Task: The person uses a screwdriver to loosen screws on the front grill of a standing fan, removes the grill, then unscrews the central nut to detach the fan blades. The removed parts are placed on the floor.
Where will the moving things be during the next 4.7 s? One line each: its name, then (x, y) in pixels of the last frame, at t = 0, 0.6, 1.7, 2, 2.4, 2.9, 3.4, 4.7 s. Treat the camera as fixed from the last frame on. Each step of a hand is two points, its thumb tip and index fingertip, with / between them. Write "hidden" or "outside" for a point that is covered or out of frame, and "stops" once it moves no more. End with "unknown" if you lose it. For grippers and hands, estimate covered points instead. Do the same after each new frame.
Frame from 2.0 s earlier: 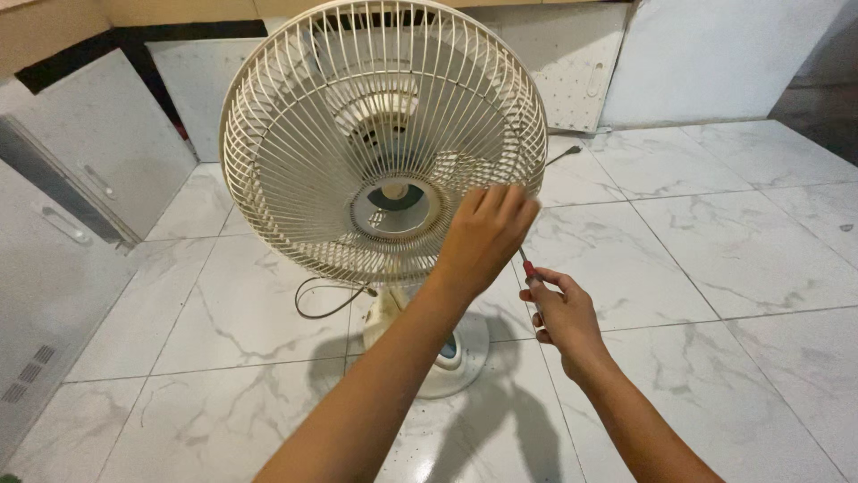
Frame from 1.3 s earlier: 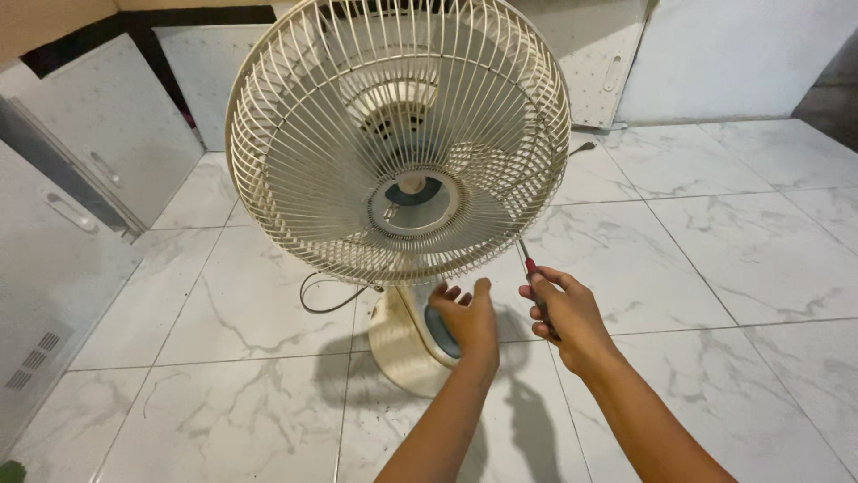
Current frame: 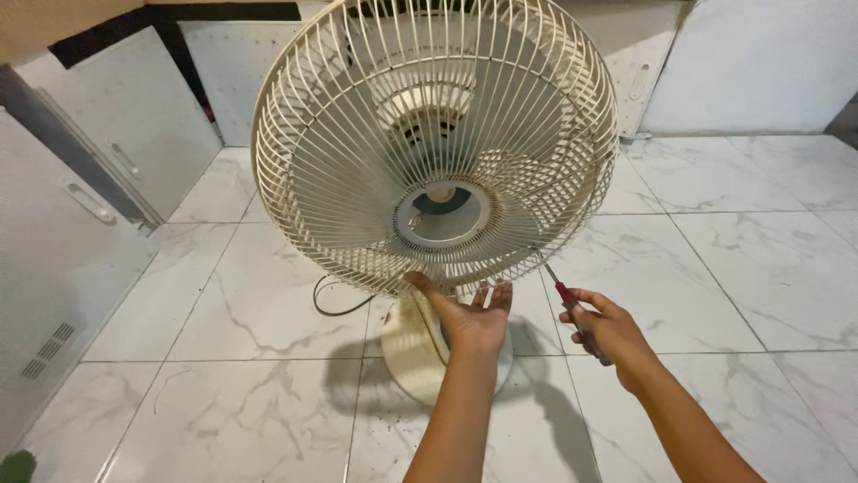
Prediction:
red-handled screwdriver: (567, 298) (542, 320) (427, 352) (420, 342) (421, 348) (422, 379) (428, 338) (338, 319)
white wire front grill: (437, 172) (441, 173) (433, 172) (432, 174) (426, 174) (423, 175) (438, 178) (385, 174)
cream standing fan: (436, 228) (442, 230) (444, 228) (444, 227) (440, 229) (435, 227) (444, 225) (414, 226)
left hand: (409, 280)/(446, 286) (332, 258)/(353, 265) (397, 259)/(371, 270) (402, 251)/(359, 277) (399, 247)/(358, 264) (395, 249)/(359, 264) (376, 264)/(347, 276) (318, 220)/(266, 201)
right hand: (574, 307)/(567, 298) (545, 329)/(544, 319) (427, 359)/(425, 352) (424, 344)/(417, 340) (417, 328)/(413, 335) (416, 347)/(410, 339) (423, 343)/(429, 334) (348, 323)/(338, 323)

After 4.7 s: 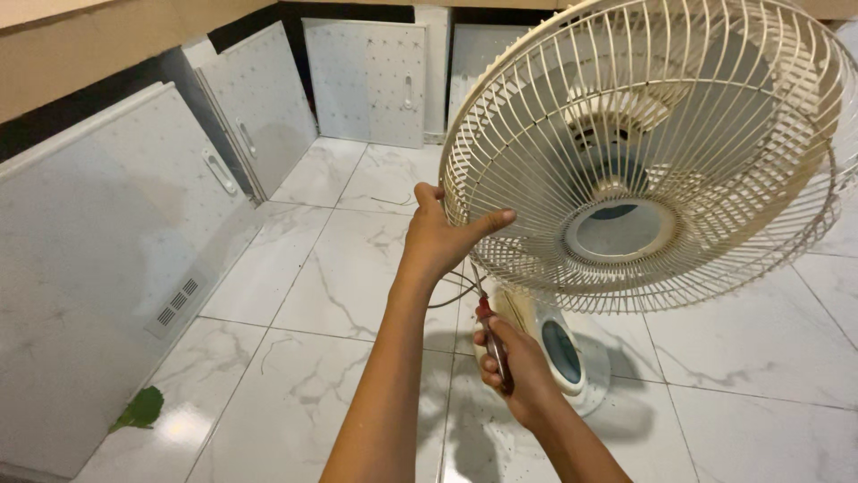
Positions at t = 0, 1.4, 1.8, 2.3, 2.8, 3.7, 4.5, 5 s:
red-handled screwdriver: (485, 317) (484, 314) (537, 340) (605, 275) (818, 211) outside outside outside
white wire front grill: (633, 181) outside stops
cream standing fan: (597, 235) (592, 232) (543, 270) stops
left hand: (511, 219)/(442, 195) (528, 262)/(480, 228) (558, 317)/(519, 291) (609, 275)/(604, 215) (736, 230)/(815, 160) outside outside outside
right hand: (497, 322)/(482, 320) (483, 322)/(479, 316) (532, 349)/(529, 342) (603, 296)/(608, 279) (790, 228)/(805, 206) outside outside outside

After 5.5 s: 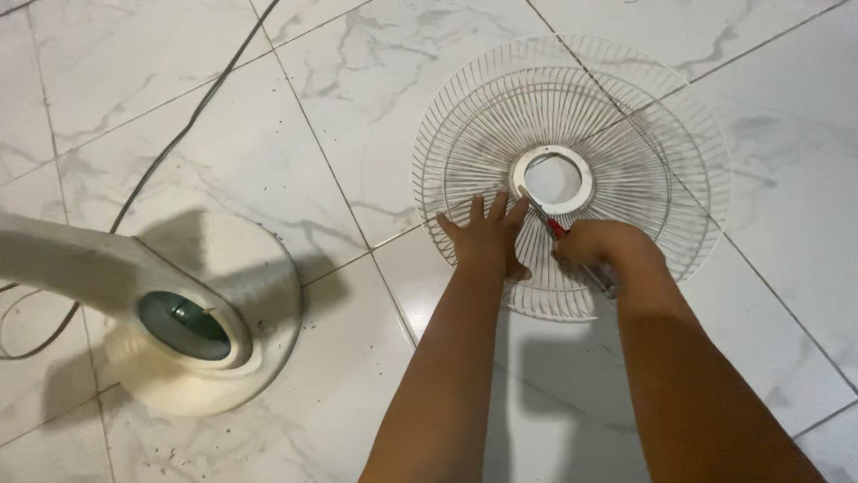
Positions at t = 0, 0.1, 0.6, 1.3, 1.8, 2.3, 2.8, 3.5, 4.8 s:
red-handled screwdriver: (558, 232) (561, 238) (520, 250) (394, 391) (329, 456) (328, 413) (261, 412) (246, 430) (207, 438)
white wire front grill: (558, 180) (555, 197) (489, 281) (381, 415) (312, 480) (285, 459) (212, 396) (203, 404) outside
left hand: (524, 284)/(524, 200) (519, 303)/(521, 216) (453, 396)/(455, 301) outside/(334, 444) outside outside (84, 475)/(107, 462) outside/(88, 470) outside/(146, 436)
right hand: (560, 251)/(573, 269) (565, 261)/(578, 279) (512, 267)/(527, 270) (383, 414)/(409, 399) (316, 482)/(350, 458) (313, 433)/(336, 422) (253, 435)/(277, 421) (239, 454)/(264, 433) (205, 469)/(235, 446)

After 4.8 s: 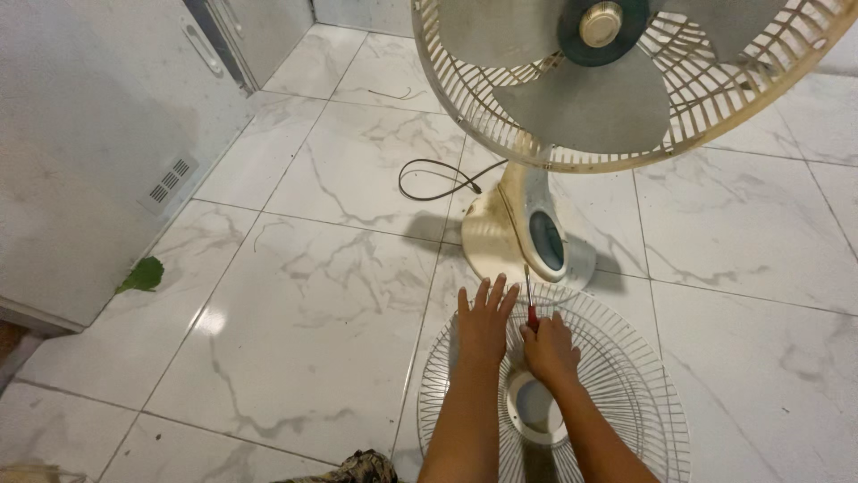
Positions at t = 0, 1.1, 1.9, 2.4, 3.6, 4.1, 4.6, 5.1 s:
red-handled screwdriver: (531, 314) (515, 302) (427, 272) (399, 277) (365, 97) (420, 16) outside (339, 130)
white wire front grill: (543, 405) (463, 274) (387, 278) (381, 265) (359, 256) stops
left hand: (491, 327)/(514, 286) (370, 301)/(352, 256) (300, 299)/(275, 290) (333, 265)/(328, 227) (342, 87)/(326, 40) outside/(462, 15) outside (356, 138)/(351, 133)
right hand: (524, 329)/(535, 332) (508, 317)/(521, 318) (425, 288)/(441, 287) (395, 289)/(408, 286) (363, 119)/(374, 124) (416, 41)/(410, 42) outside (349, 168)/(346, 169)

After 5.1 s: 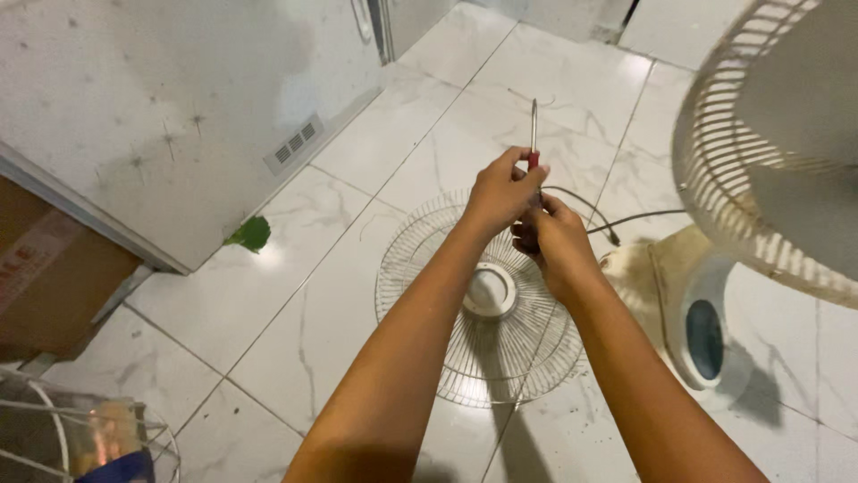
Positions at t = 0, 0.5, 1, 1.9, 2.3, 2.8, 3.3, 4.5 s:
red-handled screwdriver: (534, 161) (499, 269) (498, 277) (508, 273) (513, 270) (513, 270) (513, 270) hidden
cream standing fan: (751, 228) (751, 228) (751, 228) (751, 228) (751, 228) (751, 228) (826, 175) outside
grey three-blade fan rotor: (811, 154) (811, 154) (811, 154) (811, 154) (811, 154) (811, 154) outside outside
left hand: (544, 171)/(533, 160) (504, 283)/(495, 266) (508, 297)/(497, 277) (566, 178)/(598, 117) (805, 122)/outside outside outside outside
right hand: (528, 205)/(518, 201) (491, 296)/(495, 290) (491, 304)/(507, 290) (570, 194)/(603, 131) (793, 150)/outside outside outside outside

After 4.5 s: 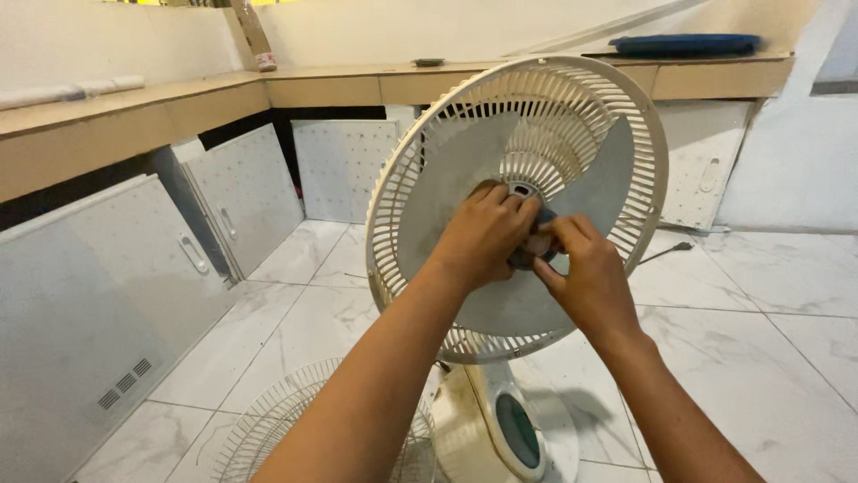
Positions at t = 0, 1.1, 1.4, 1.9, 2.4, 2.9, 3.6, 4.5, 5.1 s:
right hand: (534, 262)/(547, 230) (525, 263)/(556, 239) (537, 266)/(560, 250) (546, 266)/(545, 241) (555, 270)/(553, 252) (546, 275)/(546, 245) (535, 279)/(549, 240) (525, 263)/(544, 247) (529, 269)/(544, 264)

